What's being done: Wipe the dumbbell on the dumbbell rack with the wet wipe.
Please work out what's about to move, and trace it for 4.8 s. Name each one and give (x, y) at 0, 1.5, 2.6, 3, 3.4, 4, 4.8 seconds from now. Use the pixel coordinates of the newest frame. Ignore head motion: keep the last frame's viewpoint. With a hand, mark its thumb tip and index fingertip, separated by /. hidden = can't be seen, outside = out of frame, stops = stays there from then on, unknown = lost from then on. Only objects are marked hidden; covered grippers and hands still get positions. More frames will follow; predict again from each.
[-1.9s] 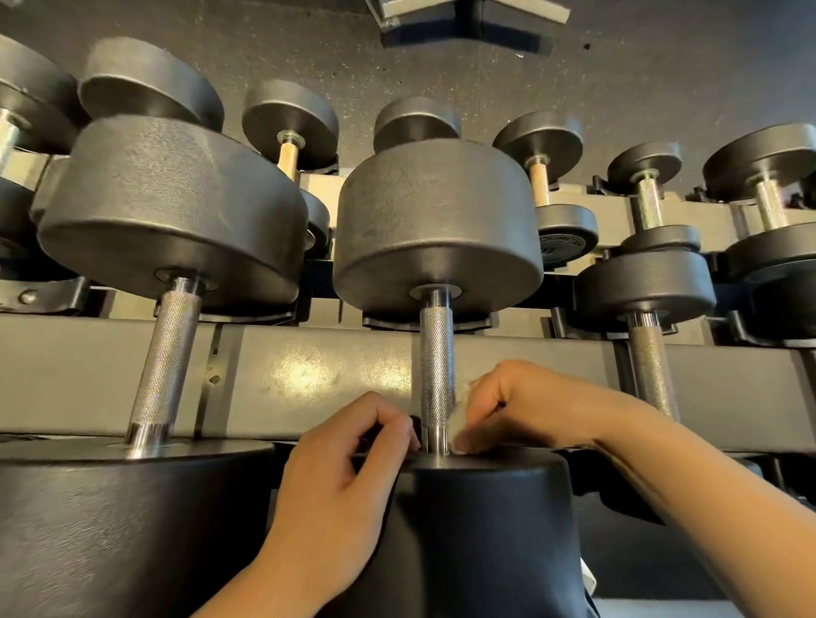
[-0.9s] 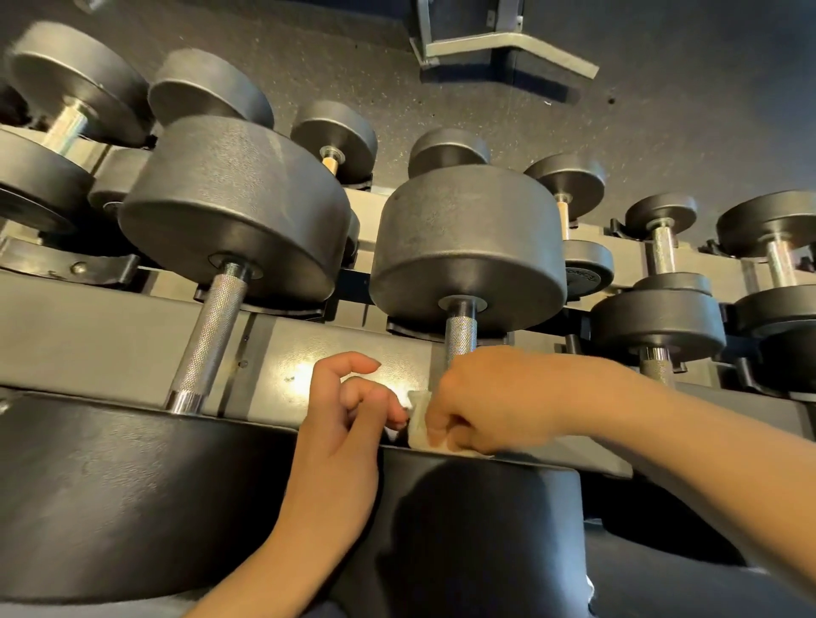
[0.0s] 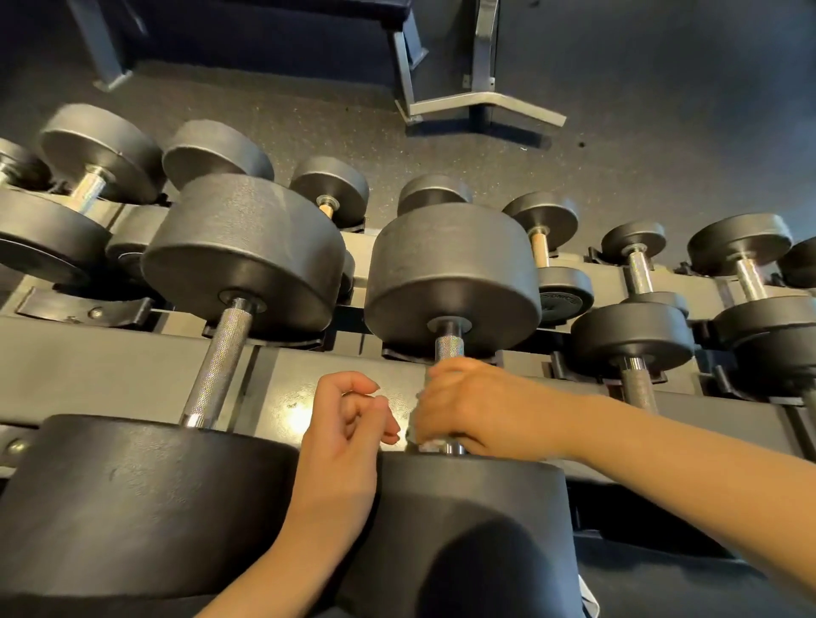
crumpled white wet wipe: (421, 436) (419, 419) (466, 349) (461, 389) (424, 425) (467, 386) (355, 349)
left hand: (382, 401)/(382, 389) (385, 400)/(388, 395) (389, 401)/(396, 404) (388, 400)/(397, 406) (395, 401)/(402, 409) (394, 401)/(401, 406) (315, 437)/(333, 426)
right hand: (435, 428)/(427, 438) (436, 442)/(436, 433) (467, 352)/(453, 342) (455, 391)/(439, 390) (456, 451)/(435, 434) (457, 383)/(466, 386) (348, 343)/(349, 336)

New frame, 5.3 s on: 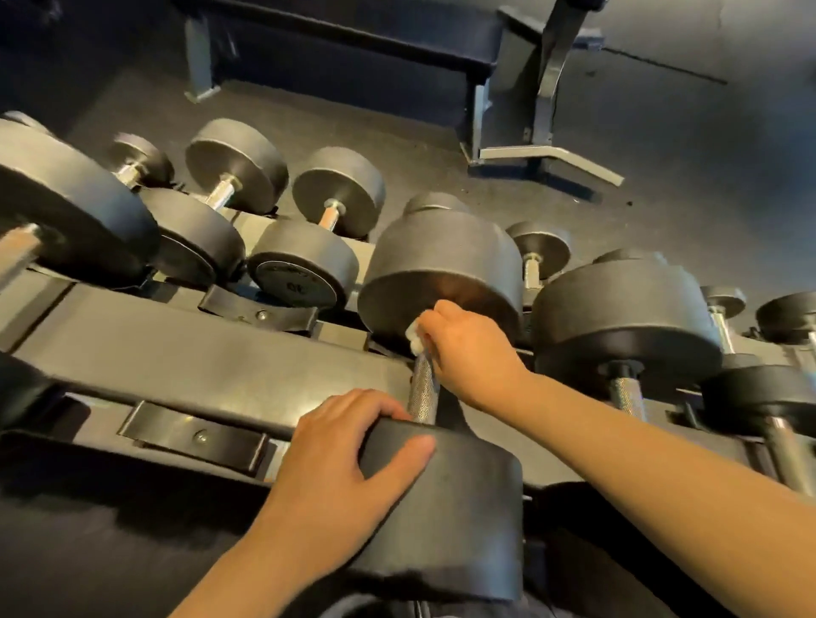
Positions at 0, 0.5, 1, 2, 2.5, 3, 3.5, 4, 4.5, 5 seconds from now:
crumpled white wet wipe: (417, 335) (416, 333) (421, 418) (448, 350) (418, 316) (408, 324) (439, 350) (403, 365) (405, 366) hidden
left hand: (434, 445)/(417, 432) (381, 395)/(380, 428) (366, 389)/(379, 428) (376, 391)/(380, 427) (382, 388)/(380, 426) (379, 393)/(377, 431) (378, 391)/(381, 427) (378, 395)/(378, 424) (380, 396)/(379, 425) (382, 382)/(379, 425)
right hand: (426, 348)/(420, 332) (422, 350)/(424, 346) (428, 435)/(428, 423) (453, 342)/(437, 345) (427, 350)/(419, 335) (433, 353)/(419, 335) (443, 354)/(436, 335) (438, 345)/(421, 335) (434, 349)/(421, 340) (394, 345)/(389, 339)

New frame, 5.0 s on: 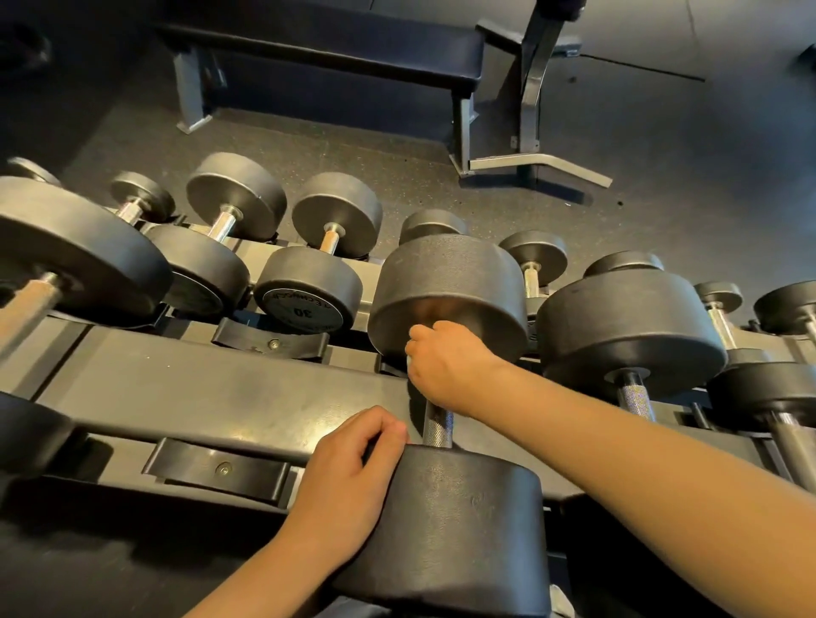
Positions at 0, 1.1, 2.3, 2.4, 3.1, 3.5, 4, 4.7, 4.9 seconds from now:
crumpled white wet wipe: hidden (421, 439) (459, 371) (460, 376) (450, 363) (461, 393) (452, 439) (440, 449) (421, 448)
left hand: (403, 410)/(404, 452) (410, 422)/(411, 445) (405, 427)/(409, 447) (406, 427)/(411, 448) (403, 427)/(408, 447) (403, 427)/(408, 447) (403, 427)/(408, 445) (406, 409)/(410, 416) (401, 401)/(412, 413)
right hand: (408, 368)/(402, 362) (430, 439)/(405, 432) (449, 362)/(445, 358) (449, 365)/(439, 361) (457, 366)/(450, 352) (458, 406)/(447, 389) (457, 458)/(458, 448) (449, 450)/(448, 457) (410, 444)/(416, 440)

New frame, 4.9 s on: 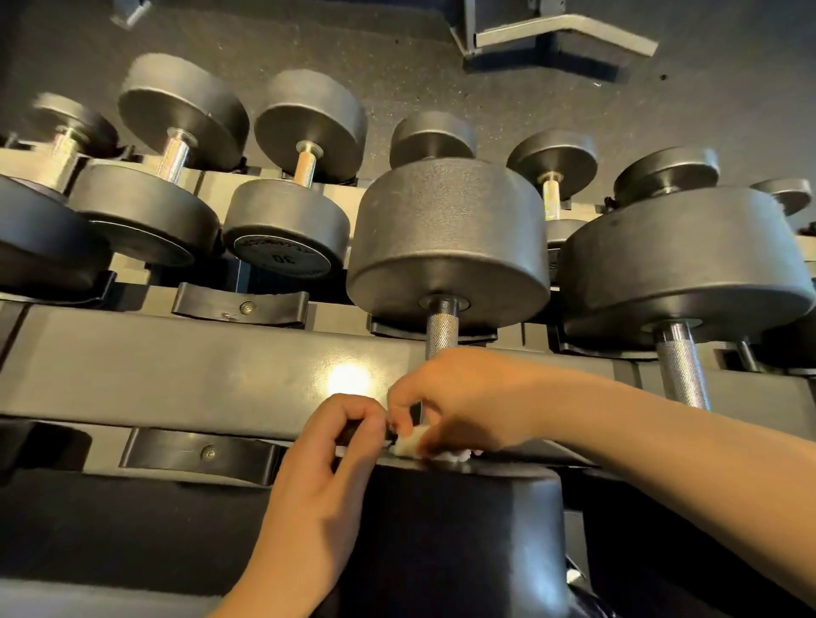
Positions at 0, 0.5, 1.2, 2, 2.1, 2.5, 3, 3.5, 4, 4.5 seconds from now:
crumpled white wet wipe: (417, 445) (457, 451) (424, 444) (465, 446) (457, 452) (432, 441) (403, 429) (420, 331) (425, 320) (440, 415)
left hand: (379, 421)/(399, 421) (373, 412)/(375, 391) (379, 406)/(383, 396) (375, 424)/(390, 400) (375, 422)/(393, 403) (361, 397)/(352, 373) (362, 409)/(359, 382) (351, 403)/(357, 387) (376, 413)/(385, 404) (410, 427)/(423, 411)
right hand: (403, 441)/(411, 435) (474, 450)/(473, 457) (443, 439)/(439, 454) (471, 453)/(464, 459) (462, 455)/(463, 458) (400, 384)/(394, 381) (395, 413)/(404, 402) (408, 319)/(421, 300) (422, 329)/(438, 318) (448, 425)/(464, 421)

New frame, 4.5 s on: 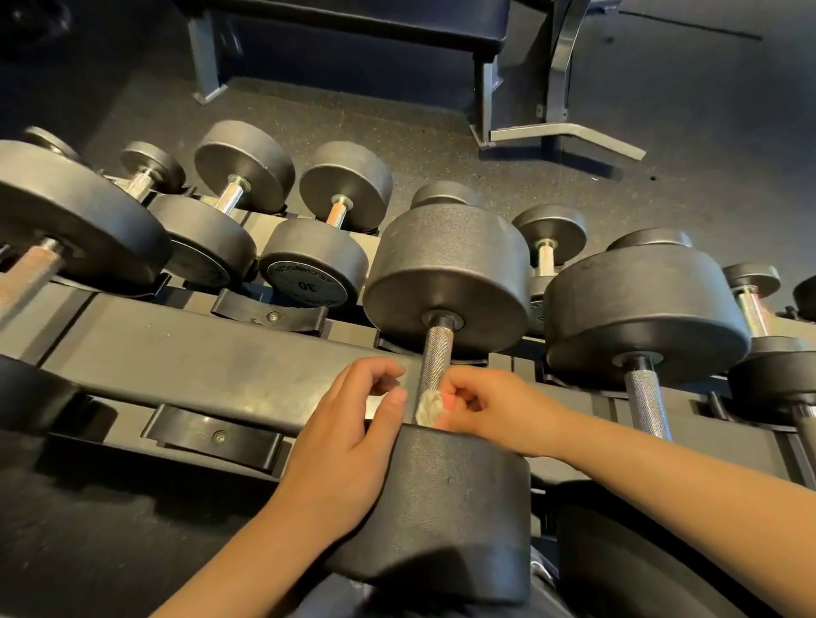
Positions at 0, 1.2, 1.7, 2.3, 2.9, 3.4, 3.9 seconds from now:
crumpled white wet wipe: (430, 408) (455, 328) (429, 318) (413, 401) (431, 361) (325, 376) (41, 389)
left hand: (403, 390)/(415, 378) (410, 394)/(421, 387) (384, 384)/(394, 373) (385, 384)/(391, 373) (378, 377)/(384, 366) (313, 393)/(293, 369) (61, 388)/(36, 359)
right hand: (436, 420)/(450, 413) (460, 369)/(464, 351) (444, 336)/(435, 319) (428, 401)/(413, 399) (441, 353)/(433, 355) (323, 370)/(317, 374) (67, 384)/(45, 376)

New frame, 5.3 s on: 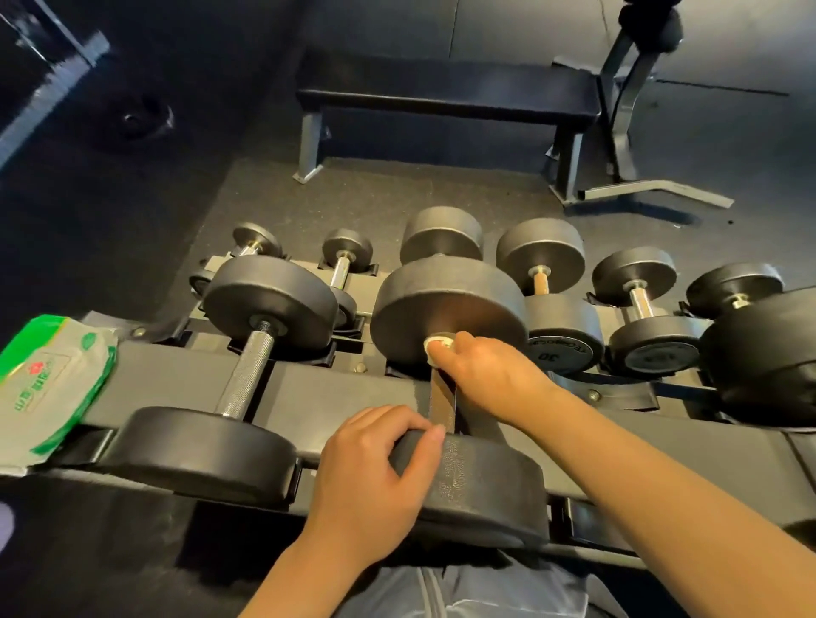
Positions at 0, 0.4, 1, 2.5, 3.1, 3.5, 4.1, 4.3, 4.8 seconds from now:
crumpled white wet wipe: (439, 348) (451, 347) (443, 343) (439, 347) (429, 376) (430, 345) (443, 437) (432, 448) hidden
left hand: (441, 425)/(436, 447) (439, 423)/(440, 446) (436, 422)/(440, 442) (427, 453)/(426, 437) (424, 438)/(428, 437) (424, 427)/(425, 440) (409, 380)/(420, 391) (412, 384)/(423, 396) (417, 384)/(430, 388)
right hand: (450, 364)/(430, 339) (446, 368)/(440, 338) (473, 349)/(457, 333) (450, 357)/(437, 342) (429, 381)/(421, 374) (438, 348)/(427, 350) (432, 436)/(431, 441) (431, 444)/(423, 453) (457, 455)/(442, 462)

